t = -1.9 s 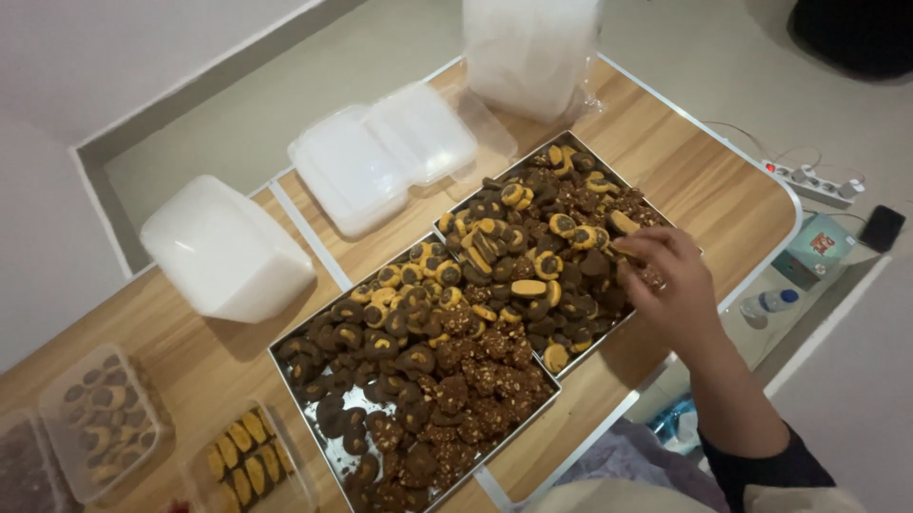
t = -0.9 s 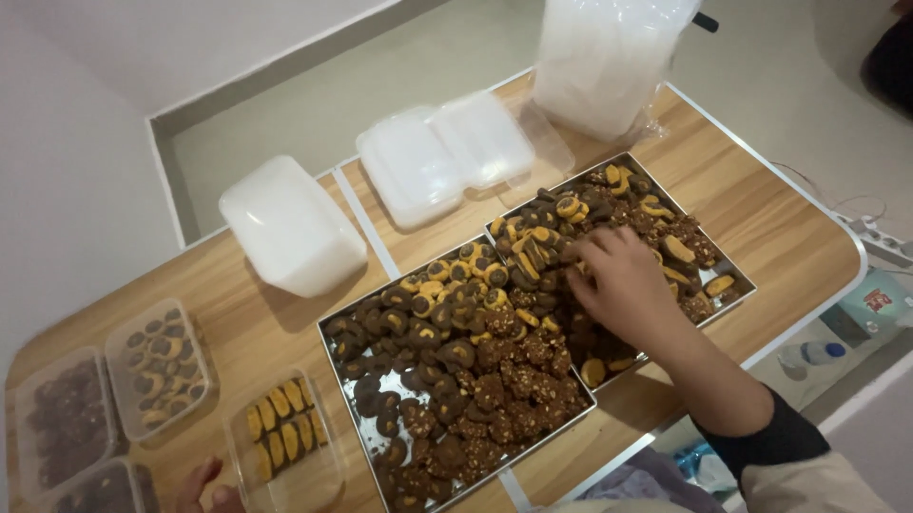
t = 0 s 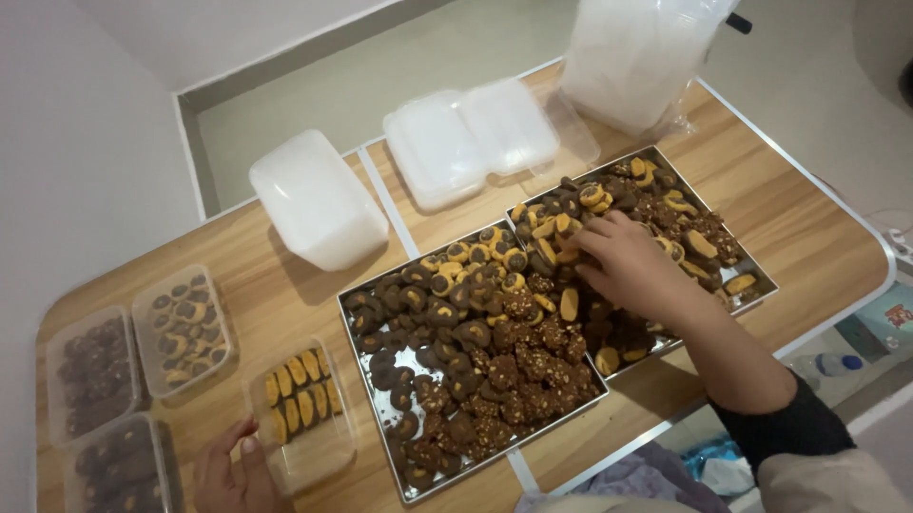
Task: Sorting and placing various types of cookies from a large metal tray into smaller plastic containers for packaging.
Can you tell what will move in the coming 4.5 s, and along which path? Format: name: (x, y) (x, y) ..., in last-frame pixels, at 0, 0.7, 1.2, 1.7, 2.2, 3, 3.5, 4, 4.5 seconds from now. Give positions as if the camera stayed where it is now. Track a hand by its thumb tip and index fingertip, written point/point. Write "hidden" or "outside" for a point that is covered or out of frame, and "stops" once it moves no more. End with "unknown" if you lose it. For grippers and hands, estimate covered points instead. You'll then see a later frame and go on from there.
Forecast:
oblong yellow and chocolate cookie: hidden hidden hidden hidden hidden (567, 272) (510, 336) (481, 377) (309, 439)
left hand: (244, 436)/(249, 423) (244, 433)/(250, 422) (251, 439)/(256, 420) (248, 436)/(253, 424) (252, 435)/(257, 422) (255, 437)/(258, 423) (455, 409)/(448, 388) (480, 391)/(467, 372) (322, 458)/(303, 444)
right hand: (580, 273)/(566, 257) (587, 288)/(589, 269) (577, 310)/(552, 298) (561, 288)/(548, 270) (569, 247)/(568, 219) (579, 289)/(574, 269) (526, 341)/(521, 305) (501, 373)/(487, 337) (541, 326)/(535, 316)

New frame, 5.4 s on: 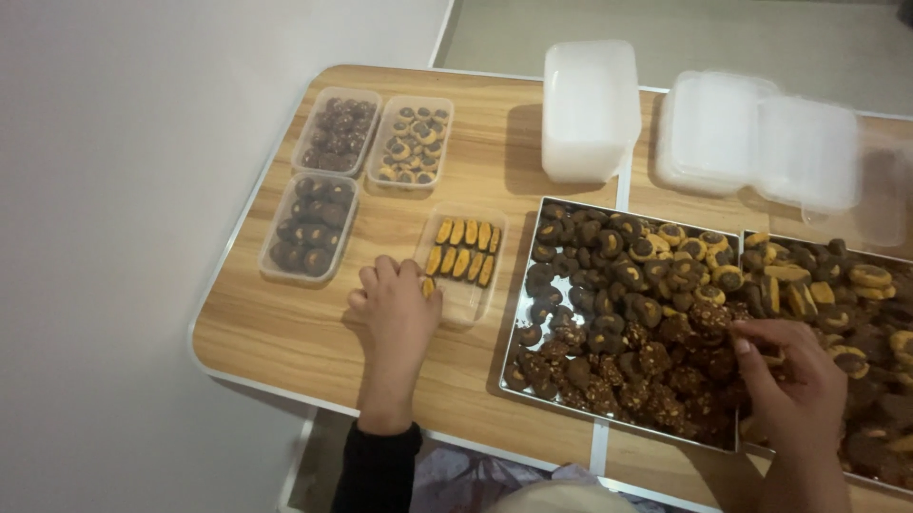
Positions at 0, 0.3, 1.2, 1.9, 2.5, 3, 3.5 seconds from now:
left hand: (438, 291)/(417, 278) (436, 292)/(404, 251) (401, 256)/(394, 249) (383, 256)/(388, 262) (409, 274)/(417, 288) (420, 276)/(423, 290) (423, 268)/(423, 284)
right hand: (744, 339)/(737, 331) (746, 336)/(740, 332) (757, 336)/(752, 336) (873, 425)/(880, 413) (850, 461)/(894, 452) (851, 453)/(835, 435) (831, 448)/(801, 433)

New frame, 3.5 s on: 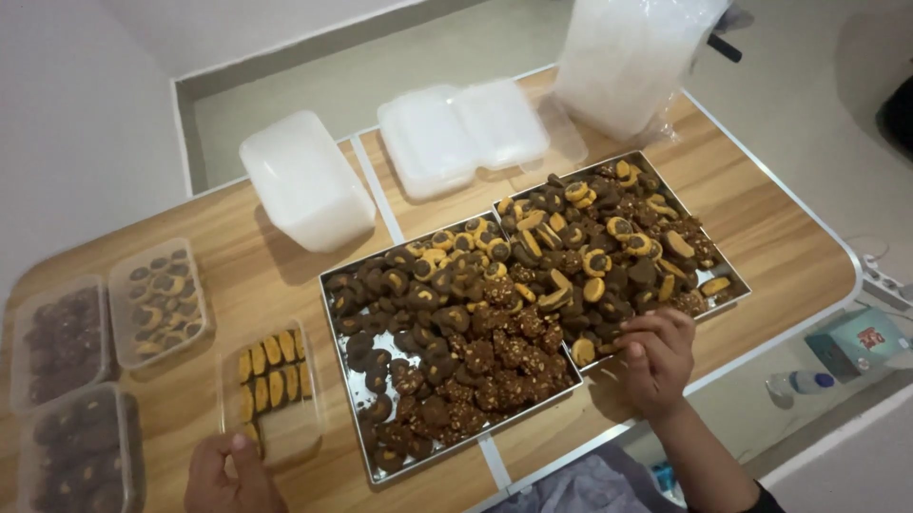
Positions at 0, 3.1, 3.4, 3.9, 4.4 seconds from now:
oblong yellow and chocolate cookie: hidden hidden hidden (536, 221) (479, 344)
left hand: (232, 436)/(250, 447) (317, 456)/(298, 459) (382, 404)/(379, 430) (408, 397)/(407, 409) (426, 402)/(423, 390)
right hand: (634, 345)/(618, 343) (551, 233)/(560, 213) (548, 233)/(547, 219) (548, 235)/(548, 230) (496, 332)/(492, 324)

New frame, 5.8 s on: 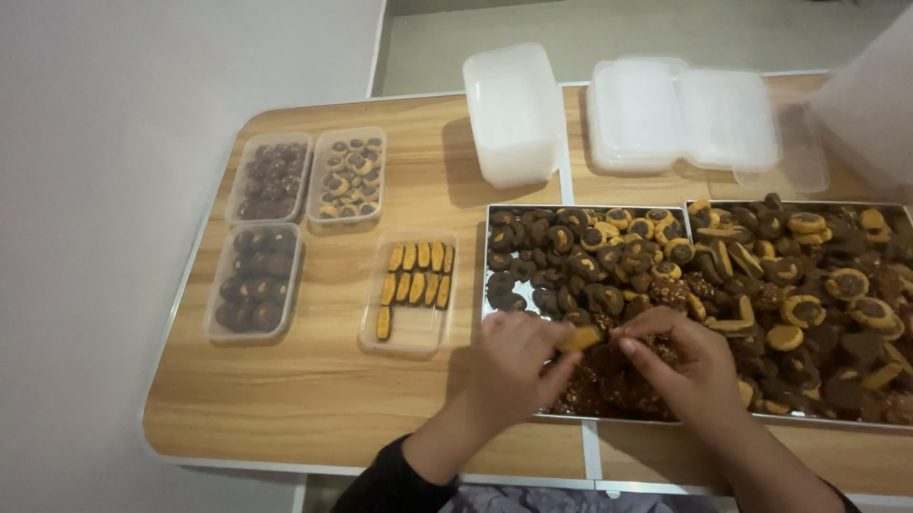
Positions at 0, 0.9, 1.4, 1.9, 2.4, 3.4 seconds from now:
oblong yellow and chocolate cookie: (578, 339) (402, 320) stops
left hand: (577, 351)/(572, 332) (412, 323)/(391, 320) (412, 324)/(365, 279) (404, 318)/(363, 279) (411, 318)/(361, 282) (434, 305)/(414, 283)
right hand: (624, 344)/(626, 342) (635, 322)/(635, 320) (635, 321)/(636, 322) (636, 320)/(637, 319) (667, 318)/(664, 319) (735, 306)/(747, 281)

